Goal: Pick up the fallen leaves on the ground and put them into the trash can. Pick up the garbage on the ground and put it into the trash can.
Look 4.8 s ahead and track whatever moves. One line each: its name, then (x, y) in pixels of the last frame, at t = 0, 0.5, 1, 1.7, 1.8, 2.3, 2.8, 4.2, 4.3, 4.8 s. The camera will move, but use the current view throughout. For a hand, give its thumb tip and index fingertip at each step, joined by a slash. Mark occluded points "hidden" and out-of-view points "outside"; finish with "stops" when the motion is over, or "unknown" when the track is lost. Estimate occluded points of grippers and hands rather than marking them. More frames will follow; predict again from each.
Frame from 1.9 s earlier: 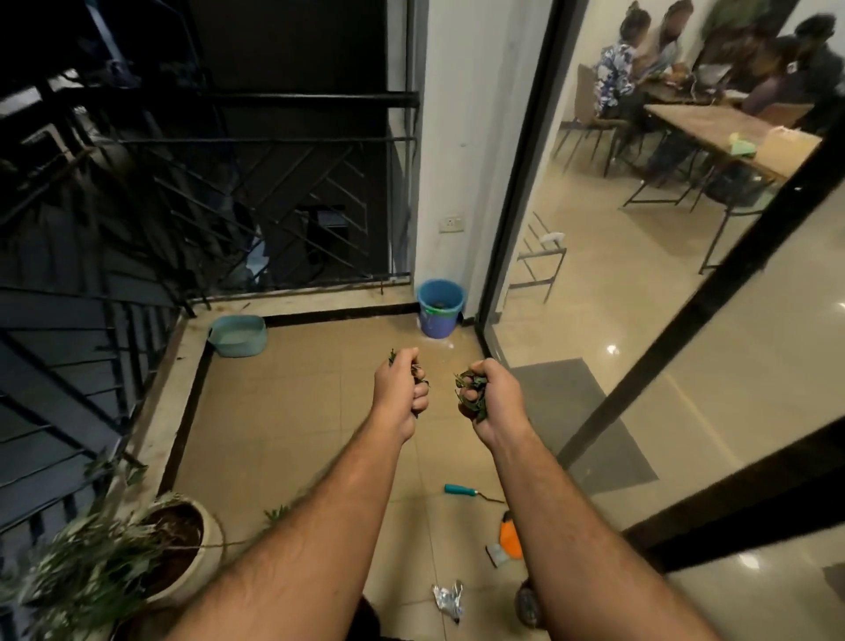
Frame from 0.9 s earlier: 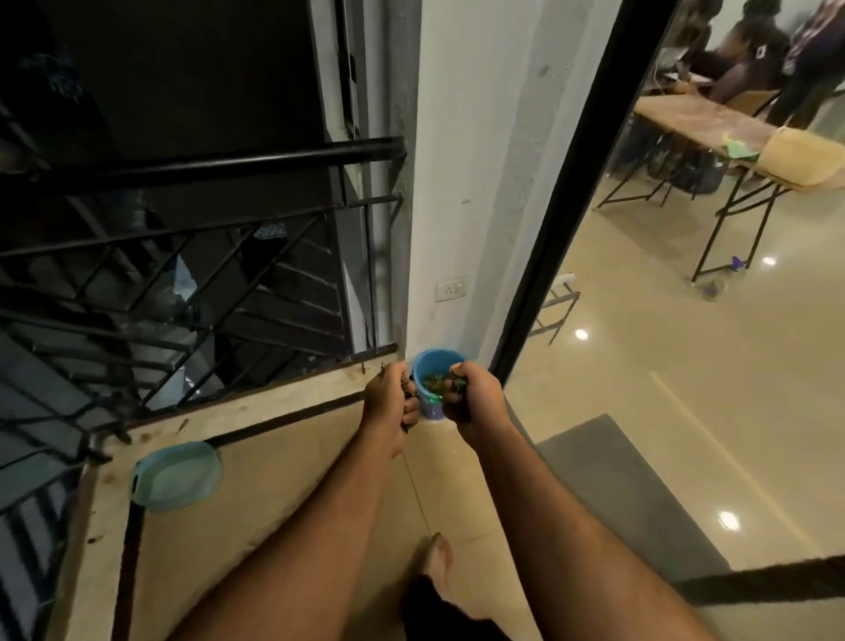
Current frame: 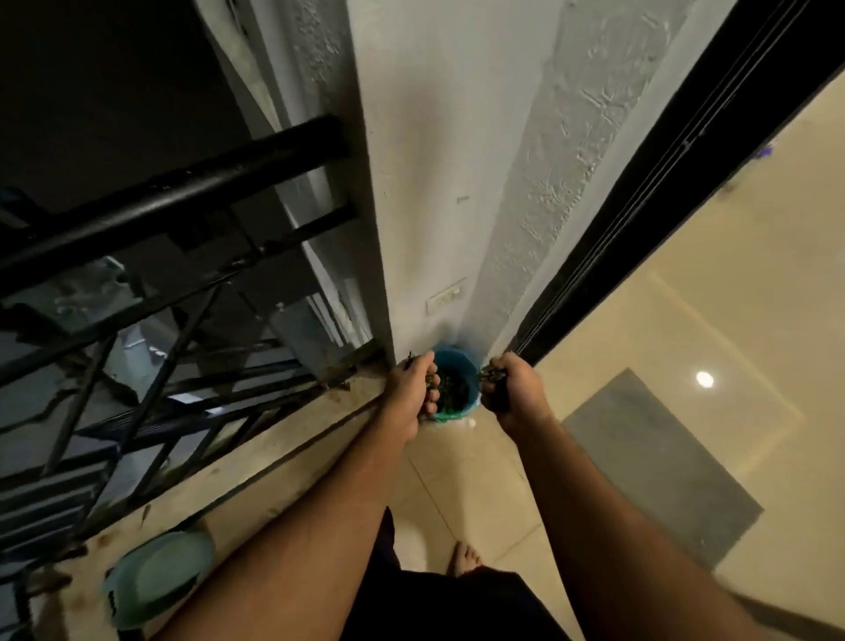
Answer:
handful of green leaves: (494, 386) (464, 404) (457, 403) hidden hidden hidden hidden hidden hidden hidden
left hand: (431, 356)/(434, 371) (430, 373)/(431, 384) (435, 380)/(432, 388) (421, 354)/(420, 366) (424, 353)/(423, 367) (482, 347)/(470, 359) (525, 408)/(516, 390) outside outside outside
right hand: (494, 366)/(491, 367) (470, 392)/(468, 391) (458, 392)/(457, 393) (477, 372)/(471, 378) (476, 373)/(470, 380) (524, 376)/(520, 384) (560, 485)/(558, 498) outside outside outside

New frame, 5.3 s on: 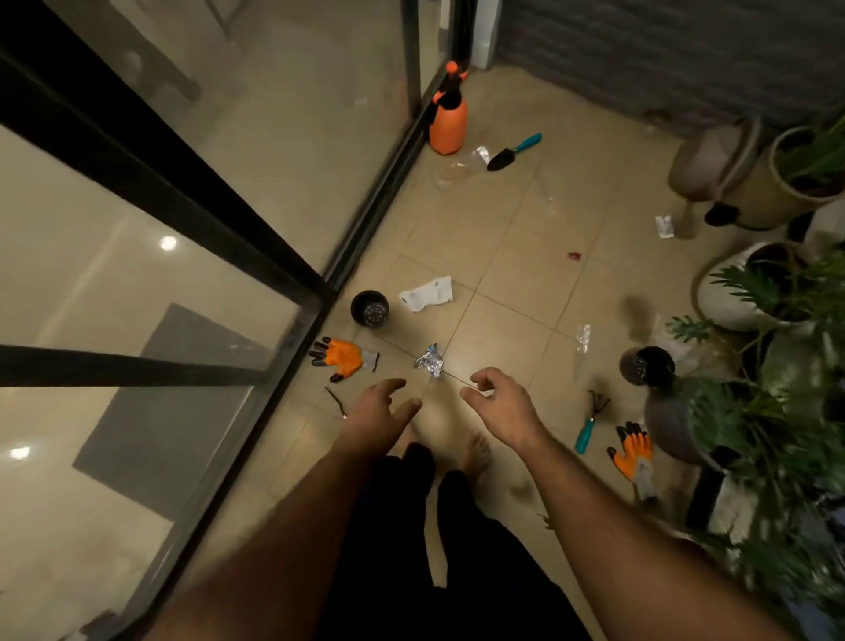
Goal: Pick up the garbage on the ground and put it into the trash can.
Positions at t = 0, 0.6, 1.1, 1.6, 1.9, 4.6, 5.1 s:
crumpled silver and blue foil wrapper: (430, 359) (430, 359) (435, 353) (433, 353) (415, 343) (535, 321) (533, 319)
small clear plastic wrapper: (584, 340) (584, 340) (584, 340) (584, 340) (584, 340) (570, 338) (561, 340)
left hand: (419, 399)/(404, 379) (422, 336)/(410, 324) (446, 355)/(425, 342) (431, 347)/(428, 345) (409, 335)/(405, 331) (555, 311)/(549, 314) (552, 309)/(549, 310)
right hand: (464, 392)/(469, 386) (451, 338)/(451, 335) (448, 333)/(450, 330) (434, 320)/(435, 305) (423, 304)/(426, 284) (576, 349)/(575, 352) (566, 349)/(563, 348)

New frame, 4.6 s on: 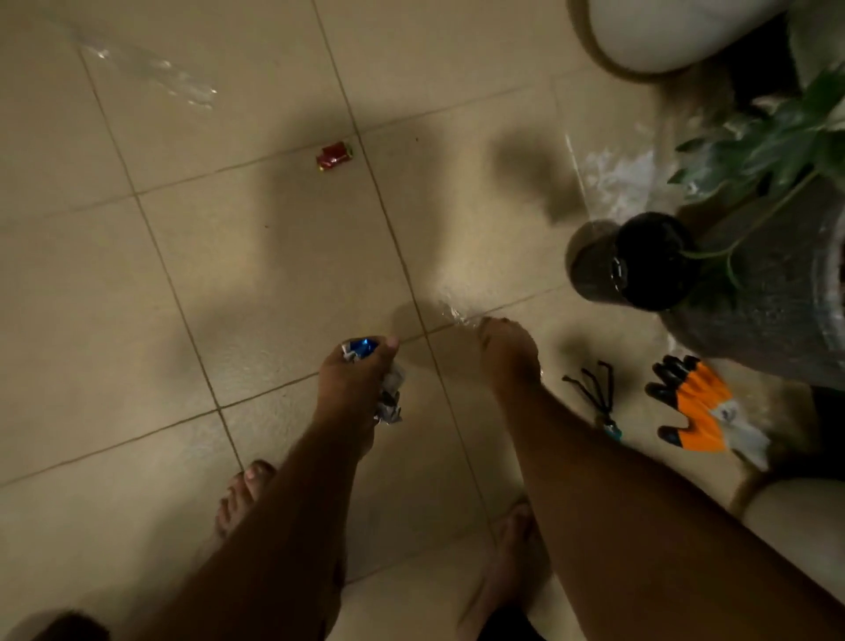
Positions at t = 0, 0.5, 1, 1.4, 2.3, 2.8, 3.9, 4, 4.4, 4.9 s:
crumpled silver and blue foil wrapper: (376, 374) (370, 379) (344, 438) hidden hidden outside (281, 46) (248, 8) (156, 32) outside
small clear plastic wrapper: (462, 315) (452, 333) (472, 231) hidden hidden hidden hidden hidden hidden hidden
small red candy wrapper: (334, 156) (334, 156) (334, 156) (334, 156) (334, 156) (334, 156) (297, 45) (270, 6) hidden hidden
small white packet: outside outside outside outside outside outside outside outside outside (141, 51)
left hand: (392, 342)/(387, 347) (381, 344)/(379, 344) (290, 288)/(345, 379) unknown
right hand: (490, 332)/(491, 332) (474, 344)/(468, 347) (429, 299)/(418, 292) unknown

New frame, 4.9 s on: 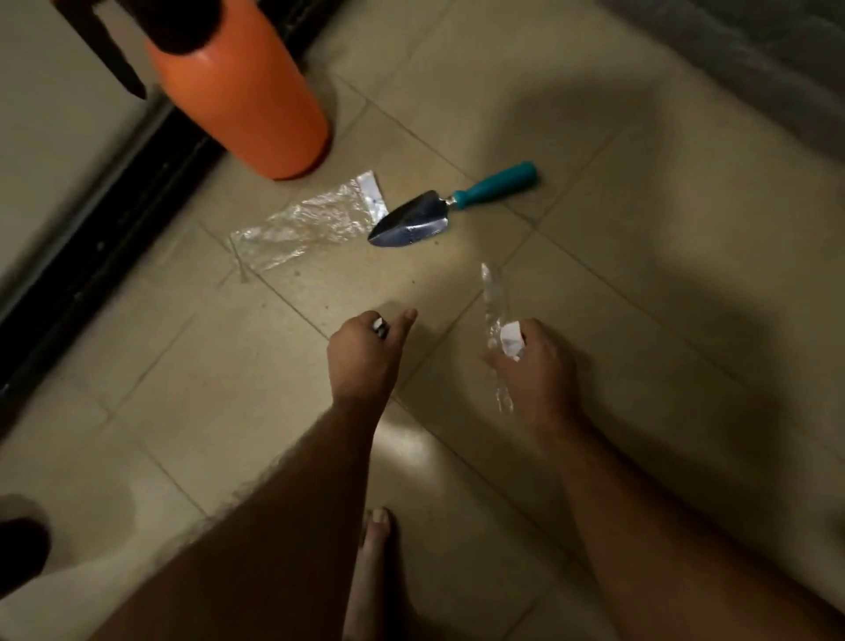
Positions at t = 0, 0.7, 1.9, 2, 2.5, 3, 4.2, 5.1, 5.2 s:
crumpled silver and blue foil wrapper: (380, 326) (328, 245) hidden hidden hidden hidden hidden hidden hidden
small white packet: (512, 340) (443, 312) hidden hidden hidden hidden hidden hidden hidden
long narrow clear plastic sleeve: (496, 330) (420, 277) hidden hidden hidden hidden hidden hidden hidden
clear plastic bag with white label: (310, 223) (336, 223) hidden hidden hidden hidden hidden hidden hidden
left hand: (409, 306)/(388, 343) (332, 248)/(324, 225) unknown
right hand: (480, 351)/(504, 343) (429, 312)/(428, 302) unknown

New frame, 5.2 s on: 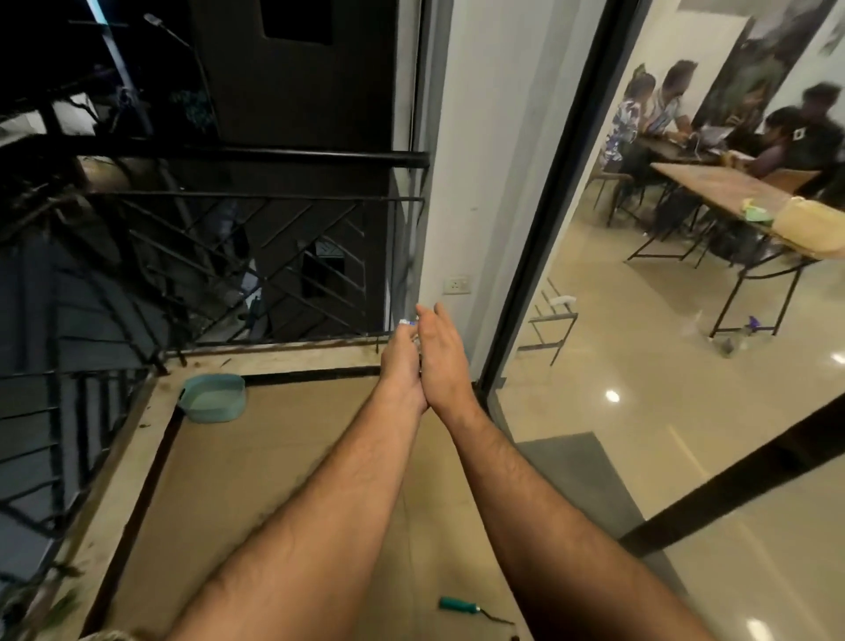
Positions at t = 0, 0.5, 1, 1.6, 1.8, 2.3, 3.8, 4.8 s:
crumpled silver and blue foil wrapper: hidden hidden hidden hidden hidden hidden (445, 317) (422, 253)

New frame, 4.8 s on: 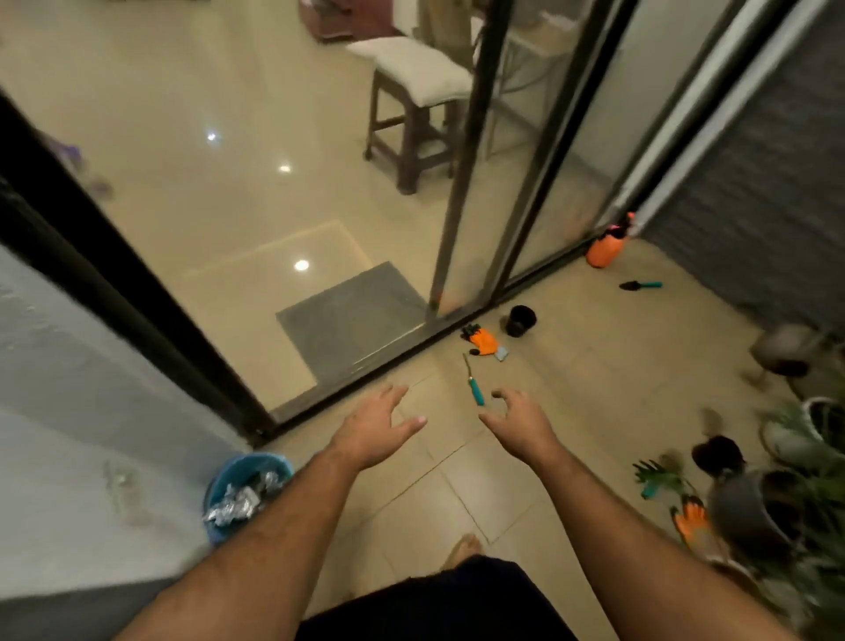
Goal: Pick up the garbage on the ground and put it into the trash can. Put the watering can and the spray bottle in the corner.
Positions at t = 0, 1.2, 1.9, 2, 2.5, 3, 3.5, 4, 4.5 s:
left hand: (423, 417)/(404, 384) (699, 385)/(689, 364) (749, 310)/(743, 302) (769, 298)/(762, 292) outside outside outside outside outside
right hand: (481, 410)/(493, 392) (726, 419)/(731, 419) (768, 346)/(773, 353) (786, 335)/(791, 339) outside outside outside outside outside

